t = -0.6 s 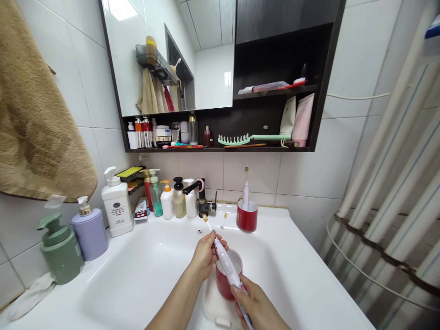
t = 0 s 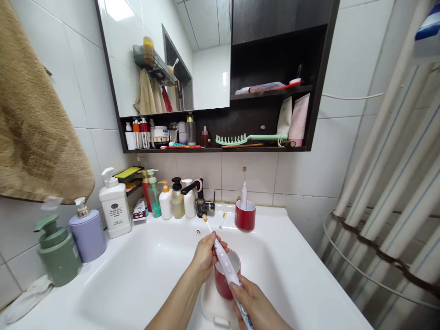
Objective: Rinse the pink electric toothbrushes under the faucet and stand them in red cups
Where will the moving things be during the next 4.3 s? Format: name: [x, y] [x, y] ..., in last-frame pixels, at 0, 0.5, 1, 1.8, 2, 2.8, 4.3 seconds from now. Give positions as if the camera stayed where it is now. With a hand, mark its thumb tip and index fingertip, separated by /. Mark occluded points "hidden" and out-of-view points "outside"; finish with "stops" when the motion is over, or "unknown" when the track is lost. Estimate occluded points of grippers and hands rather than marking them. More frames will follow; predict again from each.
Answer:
pink electric toothbrush handle: [231, 277] [232, 277] [231, 278] [234, 278] [240, 276] [225, 247] [276, 207]
red cup with gold ornament: [226, 276] [226, 276] [226, 276] [226, 276] [226, 276] [226, 286] [281, 233]
white brush head with yellow bristles: [208, 224] [208, 225] [208, 224] [210, 223] [219, 219] [222, 213] [273, 181]
left hand: [217, 231]/[219, 239] [217, 232]/[218, 237] [216, 232]/[216, 236] [219, 234]/[221, 237] [224, 236]/[226, 238] [224, 287]/[231, 276] [275, 229]/[279, 231]
right hand: [229, 277]/[225, 284] [229, 277]/[228, 287] [230, 275]/[228, 289] [230, 273]/[228, 286] [237, 266]/[234, 278] [222, 252]/[222, 254] [280, 214]/[281, 215]

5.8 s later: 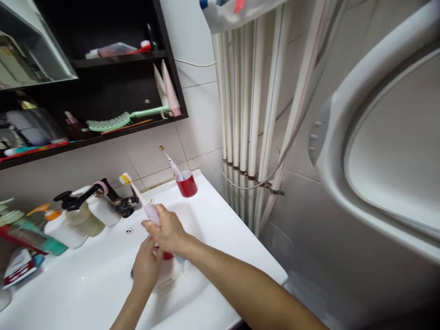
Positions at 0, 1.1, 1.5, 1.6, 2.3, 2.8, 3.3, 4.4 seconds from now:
pink electric toothbrush handle: [162, 229] [146, 257] [146, 253] [148, 254] [153, 249] [149, 249] [145, 250] [142, 257]
red cup with gold ornament: [166, 253] [164, 237] stops
white brush head with yellow bristles: [153, 205] [153, 205] [153, 205] [153, 205] [153, 205] [153, 205] [147, 206] [120, 225]
white brush head with yellow bristles: [132, 187] [125, 227] [121, 228] [121, 229] [127, 223] [157, 201] stops
left hand: [159, 245]/[161, 238] [129, 230]/[130, 231] [127, 231]/[128, 232] [127, 231]/[128, 232] [127, 227]/[129, 227] [155, 205]/[151, 207] [146, 213]/[142, 213] [120, 226]/[121, 234]
right hand: [144, 223]/[149, 215] [142, 255]/[146, 265] [143, 258]/[146, 264] [144, 257]/[146, 264] [148, 253]/[149, 261] unknown

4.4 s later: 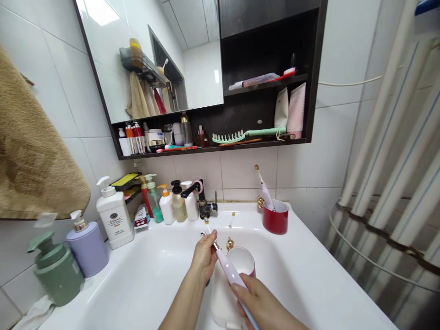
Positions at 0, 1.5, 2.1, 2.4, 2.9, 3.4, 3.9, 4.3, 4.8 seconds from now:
pink electric toothbrush handle: [234, 280] [239, 284] [241, 245] [241, 241] [245, 196] [251, 195] stops
red cup with gold ornament: [242, 266] [242, 266] [246, 280] [249, 272] [250, 218] [252, 214] stops
white brush head with yellow bristles: [208, 227] [215, 224] [235, 202] [235, 205] [239, 174] [250, 172] stops
left hand: [216, 231]/[214, 239] [223, 229]/[228, 242] [242, 288]/[248, 283] [244, 271]/[250, 271] [252, 219]/[254, 218] [251, 213]/[252, 201] [264, 214]/[237, 181] [227, 198]/[251, 235] [229, 250]/[238, 273]
right hand: [233, 281]/[234, 293] [233, 272]/[232, 288] [236, 240]/[235, 245] [241, 237]/[238, 238] [259, 218]/[259, 212] [260, 217]/[262, 208] [266, 207]/[267, 181] [272, 200]/[271, 232] [281, 220]/[282, 222]

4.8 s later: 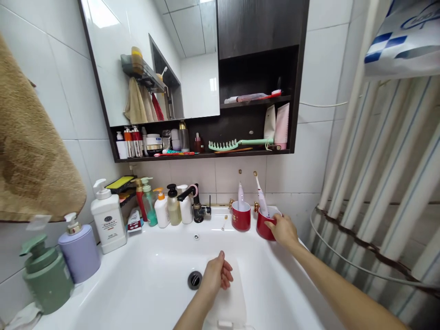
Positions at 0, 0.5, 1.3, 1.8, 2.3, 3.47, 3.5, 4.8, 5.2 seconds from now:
pink electric toothbrush handle: [263, 204] [256, 252] [224, 245] [229, 268] [229, 272] [234, 259] [234, 259] [231, 274] [233, 273]
red cup with gold ornament: [267, 224] [246, 274] [230, 275] stops
white brush head with yellow bristles: [257, 181] [261, 217] [197, 206] [206, 226] [204, 228] [217, 220] stops
white brush head with yellow bristles: [225, 221] [225, 221] [225, 221] [225, 221] [225, 221] [225, 221] [225, 221] [206, 226] [207, 225]
left hand: [222, 250]/[230, 271] [238, 243]/[228, 230] [219, 228]/[217, 228] [215, 231]/[216, 235] [212, 233]/[213, 235] [223, 223]/[220, 222] [224, 224]/[222, 222] [215, 232]/[213, 237] [215, 231]/[218, 238]
right hand: [269, 222]/[269, 223] [252, 278]/[250, 276] [235, 268]/[234, 251] [229, 274]/[230, 284] [228, 278]/[230, 287] [232, 270]/[229, 276] [233, 270]/[230, 276] [231, 275]/[230, 288] [230, 275]/[231, 284]

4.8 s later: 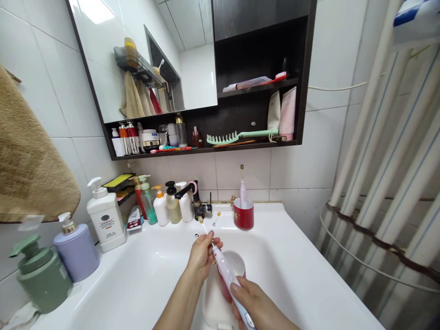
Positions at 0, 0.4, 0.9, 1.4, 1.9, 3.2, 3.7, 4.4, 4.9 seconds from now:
pink electric toothbrush handle: [230, 280] [232, 278] [232, 280] [233, 283] [233, 247] [270, 195] stops
pink electric toothbrush handle: [243, 195] [243, 195] [243, 195] [243, 195] [243, 195] [243, 195] [243, 195] [236, 251] [257, 251]
red cup with gold ornament: [232, 277] [232, 277] [232, 277] [232, 277] [235, 284] [272, 219] [268, 217] stops
red cup with gold ornament: [243, 214] [243, 214] [243, 214] [243, 214] [243, 214] [243, 214] [245, 214] [238, 280] [236, 270]
white brush head with yellow bristles: [242, 173] [242, 173] [242, 173] [242, 173] [242, 173] [242, 173] [242, 173] [234, 213] [234, 192]
white brush head with yellow bristles: [203, 225] [205, 225] [208, 228] [209, 225] [237, 199] [272, 174] stops
left hand: [214, 232]/[211, 237] [214, 231]/[216, 238] [217, 233]/[220, 241] [219, 232]/[222, 242] [226, 280]/[231, 272] [265, 216]/[272, 214] [241, 219]/[244, 210] [230, 287]/[232, 278] [224, 244]/[228, 242]
right hand: [229, 280]/[229, 293] [229, 280]/[230, 289] [230, 278]/[228, 288] [231, 275]/[230, 293] [228, 234]/[228, 237] [267, 198]/[267, 196] [258, 225]/[255, 218] [234, 254]/[233, 255] [247, 243]/[243, 241]

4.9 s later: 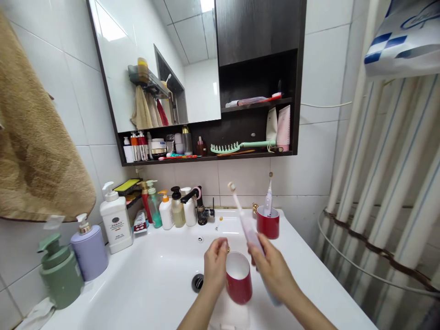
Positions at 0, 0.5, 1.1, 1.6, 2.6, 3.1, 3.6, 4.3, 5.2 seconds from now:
pink electric toothbrush handle: [258, 252] [235, 271] [233, 274] [232, 280] [236, 272] [233, 275] stops
white brush head with yellow bristles: [219, 222] [219, 222] [219, 222] [219, 222] [221, 219] [211, 224] [209, 232] [212, 229] [213, 228]
white brush head with yellow bristles: [236, 197] [211, 230] [209, 230] [207, 232] [226, 223] stops
left hand: [228, 244]/[231, 243] [221, 238]/[223, 242] [218, 239]/[219, 242] [215, 239]/[217, 241] [220, 226]/[220, 225] [212, 235]/[213, 237] [218, 236]/[214, 241] [218, 232]/[224, 244] [221, 232]/[223, 240]
right hand: [248, 242]/[245, 242] [234, 274]/[233, 279] [231, 275]/[231, 280] [231, 277]/[230, 286] [235, 277]/[231, 271] [234, 280]/[231, 281] [233, 282]/[232, 288] [231, 273]/[231, 286] [231, 274]/[232, 283]

